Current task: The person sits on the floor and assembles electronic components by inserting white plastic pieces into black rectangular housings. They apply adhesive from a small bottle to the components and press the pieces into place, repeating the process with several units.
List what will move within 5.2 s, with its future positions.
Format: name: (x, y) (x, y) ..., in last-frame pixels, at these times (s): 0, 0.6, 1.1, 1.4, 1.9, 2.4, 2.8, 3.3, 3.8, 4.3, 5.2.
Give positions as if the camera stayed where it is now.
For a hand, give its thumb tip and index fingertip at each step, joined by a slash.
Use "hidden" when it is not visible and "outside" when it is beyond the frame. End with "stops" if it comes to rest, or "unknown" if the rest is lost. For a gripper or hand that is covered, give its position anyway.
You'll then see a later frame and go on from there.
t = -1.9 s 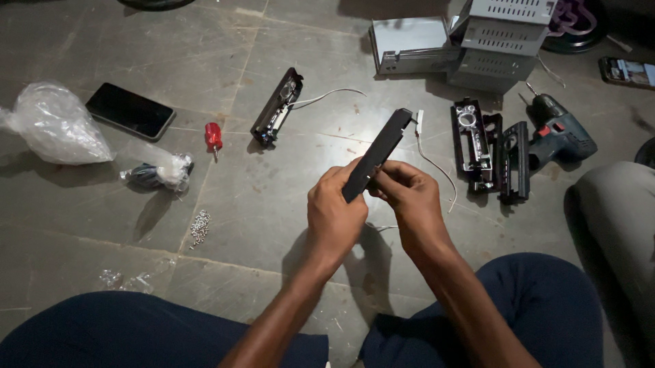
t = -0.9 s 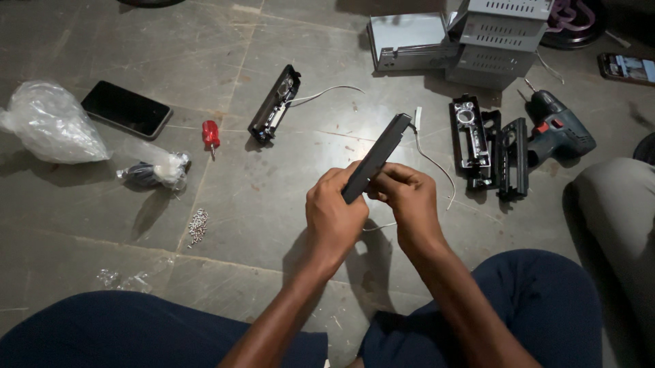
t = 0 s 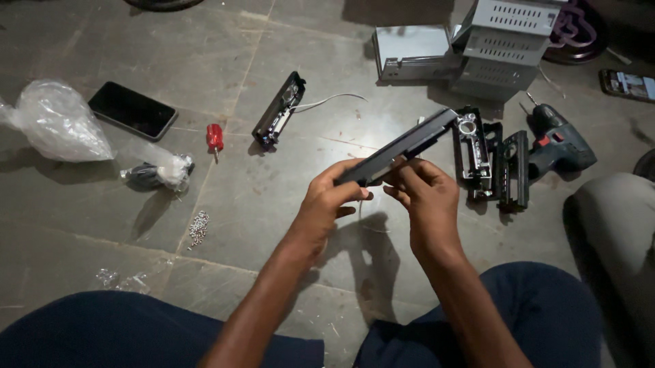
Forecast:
black rectangular housing: (396, 149) (389, 155) (375, 151) (381, 156) (383, 162) (379, 156) (384, 161) (403, 155) (400, 153) (392, 149) (396, 145)
white plastic piece with wire: (381, 176) (374, 173) (369, 165) (370, 169) (371, 170) (371, 170) (375, 171) (379, 172) (379, 168) (373, 164) (377, 164)
left hand: (362, 191)/(371, 168) (370, 179)/(357, 163) (349, 172)/(345, 166) (351, 174)/(345, 164) (354, 177)/(348, 168) (354, 176)/(347, 170) (359, 178)/(350, 170) (359, 183)/(370, 156) (346, 156)/(367, 157) (332, 150)/(358, 159) (345, 152)/(357, 167)
right hand: (400, 161)/(393, 169) (390, 167)/(383, 173) (384, 171)/(370, 165) (386, 170)/(376, 170) (383, 178)/(376, 177) (389, 167)/(377, 172) (389, 166)/(379, 173) (401, 164)/(391, 166) (390, 171)/(382, 167) (390, 165)/(378, 168) (395, 164)/(383, 170)

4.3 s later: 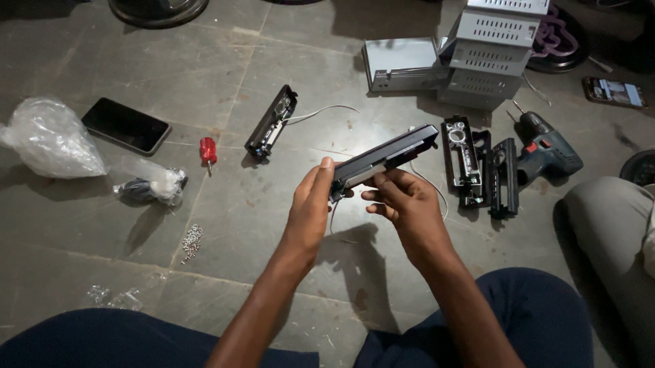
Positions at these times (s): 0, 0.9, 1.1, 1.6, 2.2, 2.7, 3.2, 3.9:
black rectangular housing: (383, 160) (383, 158) (383, 162) (380, 164) (388, 167) (385, 163) (385, 158) (348, 99)
white plastic piece with wire: (364, 176) (365, 177) (367, 178) (365, 179) hidden hidden (373, 179) (343, 112)
left hand: (323, 163)/(350, 171) (337, 165)/(349, 179) (344, 171)/(351, 180) (346, 173)/(350, 178) (355, 178)/(355, 179) (365, 184)/(361, 186) (363, 181)/(364, 187) (323, 210)/(318, 230)
right hand: (382, 176)/(370, 179) (387, 175)/(375, 181) (389, 177)/(378, 181) (371, 189)/(366, 185) (372, 187)/(365, 186) (392, 177)/(383, 188) (394, 178)/(383, 190) (352, 185)/(353, 162)

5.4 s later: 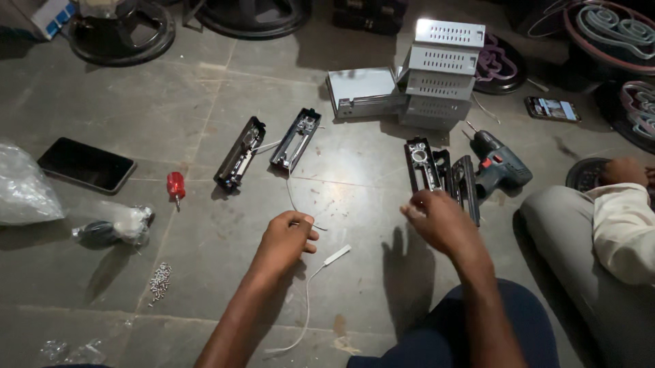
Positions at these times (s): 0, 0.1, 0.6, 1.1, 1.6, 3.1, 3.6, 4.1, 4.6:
black rectangular housing: (422, 167) (424, 168) (422, 173) (412, 186) (435, 178) (272, 196) (283, 199) (289, 199) (290, 199)
black rectangular housing: (442, 170) (442, 170) (440, 171) (432, 177) (449, 171) (395, 212) (412, 189) stops
white plastic piece with wire: (337, 256) (337, 256) (337, 256) (337, 256) (337, 256) (337, 256) (337, 256) (324, 264) (326, 266)
left hand: (309, 220)/(312, 223) (311, 221)/(314, 224) (323, 225)/(321, 229) (326, 226)/(324, 230) (327, 225)/(324, 230) (279, 189)/(290, 198) (291, 196)/(295, 202) (296, 198)/(297, 202) (298, 199)/(297, 203)
right hand: (405, 207)/(415, 200) (415, 204)/(431, 185) (432, 200)/(436, 188) (398, 191)/(401, 188) (463, 162)/(463, 160) (317, 237)/(320, 209) (379, 228)/(375, 207) (342, 261)/(333, 256) (343, 264)/(348, 244)

